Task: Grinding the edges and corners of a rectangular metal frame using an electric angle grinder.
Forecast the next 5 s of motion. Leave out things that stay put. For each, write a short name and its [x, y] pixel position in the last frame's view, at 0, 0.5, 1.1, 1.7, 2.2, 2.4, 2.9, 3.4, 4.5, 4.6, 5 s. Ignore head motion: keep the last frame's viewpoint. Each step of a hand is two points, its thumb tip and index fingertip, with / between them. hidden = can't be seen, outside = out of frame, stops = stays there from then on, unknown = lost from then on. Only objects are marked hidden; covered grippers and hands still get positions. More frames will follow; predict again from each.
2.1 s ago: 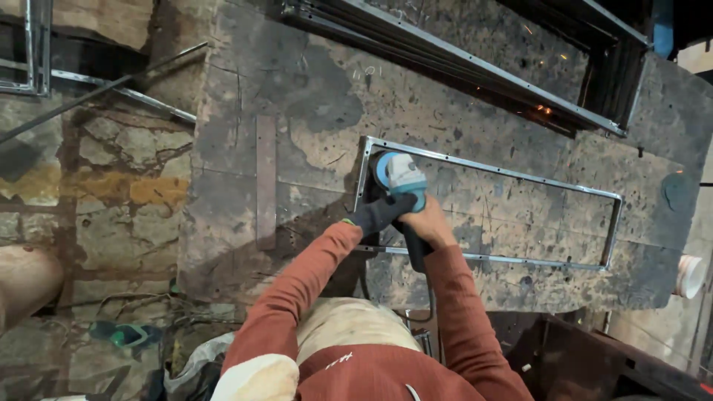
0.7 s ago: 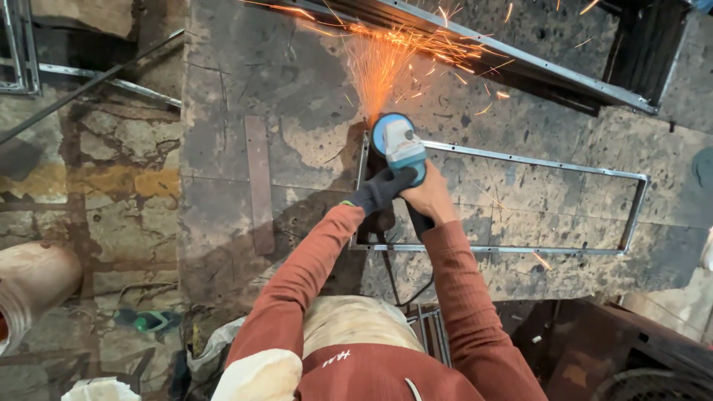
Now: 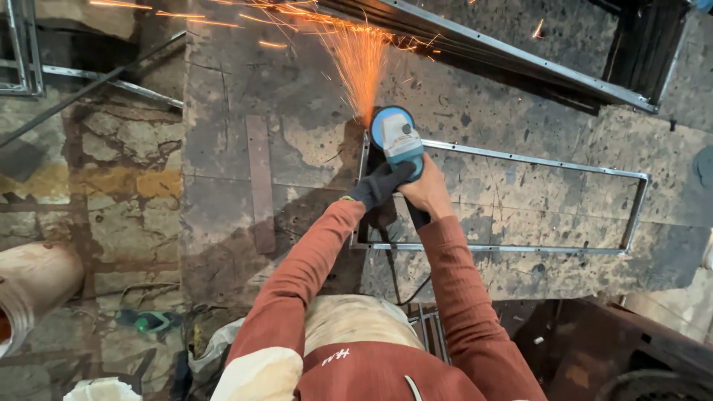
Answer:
teal angle grinder with blue disc: [404, 155] [412, 157] [404, 165] [402, 159] [402, 160] [401, 176] [454, 233] [462, 251] [431, 119] stops
rectangular metal frame: [507, 204] [507, 204] [507, 204] [507, 204] [507, 204] [507, 204] [507, 204] [501, 129] [590, 173] stops
left hand: [411, 168]/[418, 164] [415, 163]/[419, 164] [411, 172]/[416, 171] [410, 168]/[417, 169] [409, 164]/[413, 167] [410, 180]/[413, 182] [374, 190]/[380, 185] [300, 136]/[299, 138] [436, 125]/[437, 127] [432, 125]/[433, 125] [426, 127]/[428, 128]
right hand: [394, 180]/[411, 154] [399, 177]/[412, 158] [392, 184]/[400, 161] [391, 185]/[401, 163] [391, 181]/[398, 159] [392, 196]/[402, 173] [434, 240]/[440, 237] [442, 250]/[447, 244] [431, 136]/[438, 113] stops

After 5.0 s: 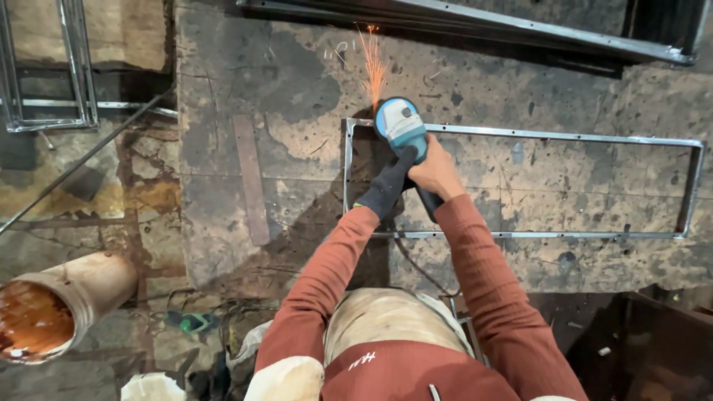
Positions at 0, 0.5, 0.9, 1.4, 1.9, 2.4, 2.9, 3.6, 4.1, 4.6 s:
teal angle grinder with blue disc: [410, 145] [441, 149] [456, 147] [482, 156] [472, 149] [493, 147] [519, 142] [613, 142] [656, 145] [690, 199]
left hand: [410, 150]/[419, 151] [443, 152]/[449, 154] [460, 154]/[463, 153] [483, 159]/[485, 165] [467, 156]/[470, 159] [503, 152]/[503, 154] [517, 151]/[513, 151] [609, 145]/[601, 150] [658, 152]/[643, 157] [636, 170]/[637, 164]
right hand: [408, 160]/[422, 134] [435, 163]/[451, 141] [452, 164]/[469, 143] [472, 169]/[486, 155] [466, 165]/[485, 149] [486, 162]/[508, 145] [517, 157]/[540, 143] [611, 158]/[631, 143] [652, 158]/[669, 147] [677, 199]/[691, 200]

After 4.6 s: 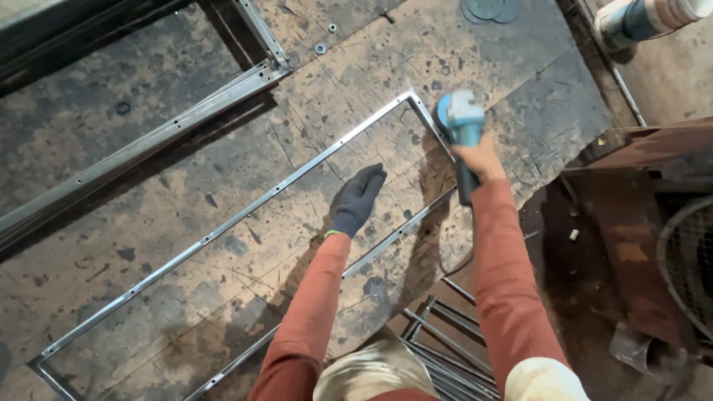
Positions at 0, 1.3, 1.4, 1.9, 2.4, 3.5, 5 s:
teal angle grinder with blue disc: [466, 137] [406, 305] [410, 316] [424, 353] [429, 354] [431, 365] [436, 380]
rectangular metal frame: [262, 272] [251, 251] [245, 255] [203, 318] [118, 263] hidden [239, 234]
left hand: [379, 180]/[381, 168] outside outside outside outside unknown
right hand: [453, 149]/[471, 132] [390, 316]/[402, 297] [392, 328]/[404, 309] [406, 360]/[416, 343] [413, 361]/[420, 348] [414, 366]/[420, 352] [418, 380]/[423, 367]

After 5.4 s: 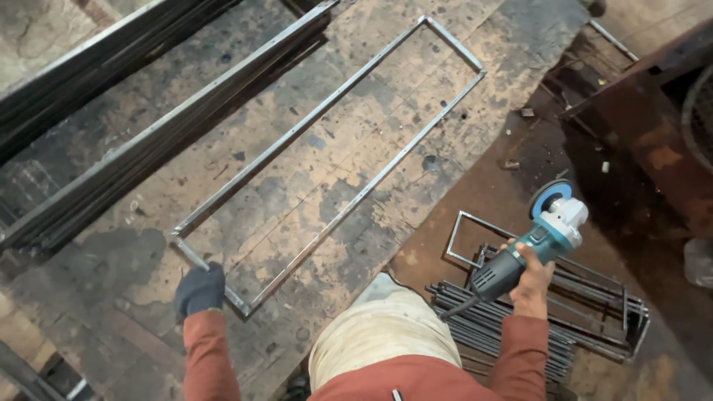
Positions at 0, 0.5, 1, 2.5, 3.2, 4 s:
teal angle grinder with blue disc: [538, 242] [521, 228] [519, 226] [497, 195] [367, 209] [337, 261]
rectangular metal frame: [338, 159] [337, 164] [333, 166] [320, 166] [345, 162] [345, 162]
left hand: [212, 259]/[207, 274] [215, 275]/[209, 291] [209, 283]/[207, 293] [234, 305]/[230, 319] [349, 272]/[347, 258] [359, 257]/[363, 247]
right hand: [518, 246]/[525, 236] [502, 233]/[507, 223] [500, 234]/[507, 223] [481, 204]/[487, 190] [365, 235]/[365, 204] [340, 284]/[321, 255]

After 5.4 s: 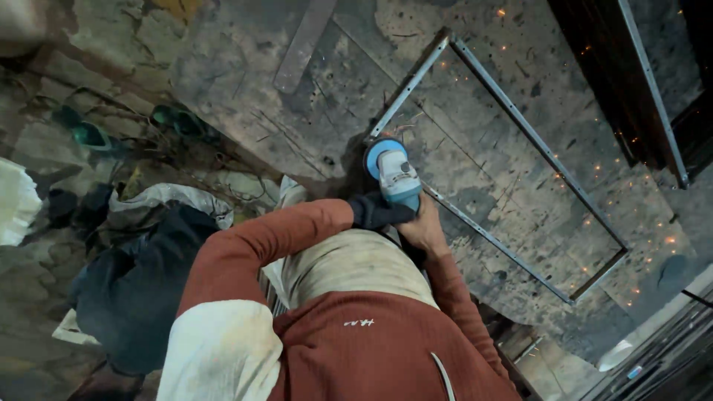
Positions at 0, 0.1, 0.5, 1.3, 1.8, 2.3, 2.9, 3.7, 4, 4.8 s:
teal angle grinder with blue disc: [401, 192] [399, 191] [403, 186] [411, 192] [416, 182] [415, 190] [423, 182] [428, 187] [422, 178] [418, 180]
left hand: [408, 217]/[409, 212] [407, 215]/[408, 214] [409, 215]/[413, 213] [418, 215]/[424, 208] [420, 206]/[429, 203] [421, 211]/[429, 208] [397, 206]/[406, 204] [425, 203]/[429, 200] [424, 202]/[430, 199] [427, 202]/[436, 197]
right hand: [390, 216]/[405, 187] [389, 214]/[404, 186] [391, 209]/[406, 184] [399, 218]/[411, 193] [402, 204]/[414, 181] [402, 213]/[417, 190] [411, 213]/[421, 188] [414, 215]/[433, 189] [406, 209]/[422, 183] [401, 208]/[413, 184]

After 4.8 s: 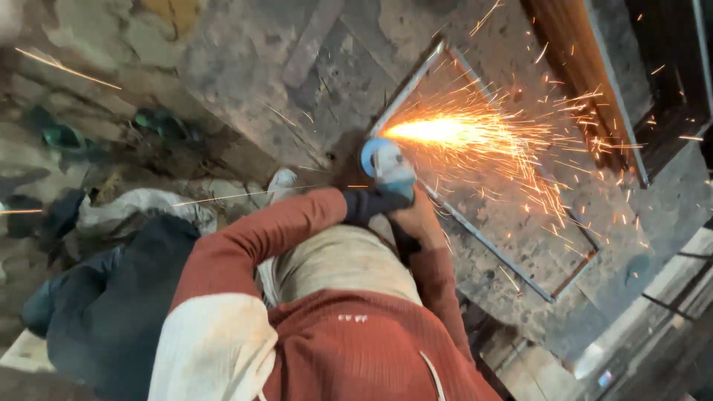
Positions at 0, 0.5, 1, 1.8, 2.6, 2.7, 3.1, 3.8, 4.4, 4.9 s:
teal angle grinder with blue disc: [396, 182] [397, 184] [388, 174] [390, 156] [407, 148] [405, 160] [419, 133] [418, 134] [418, 134] [413, 145]
left hand: [401, 204]/[410, 202] [403, 191]/[411, 186] [402, 174]/[410, 176] [398, 171]/[401, 171] [417, 160]/[417, 163] [415, 171]/[414, 174] [423, 146]/[424, 146] [422, 147]/[418, 151] [421, 146]/[422, 148] [421, 148]/[422, 155]
right hand: [379, 207]/[392, 185] [381, 205]/[395, 179] [378, 201]/[390, 176] [381, 184]/[397, 153] [397, 165]/[410, 144] [391, 177]/[405, 159] [400, 148]/[419, 131] [401, 152]/[414, 133] [398, 154]/[413, 135] [396, 156]/[401, 147]

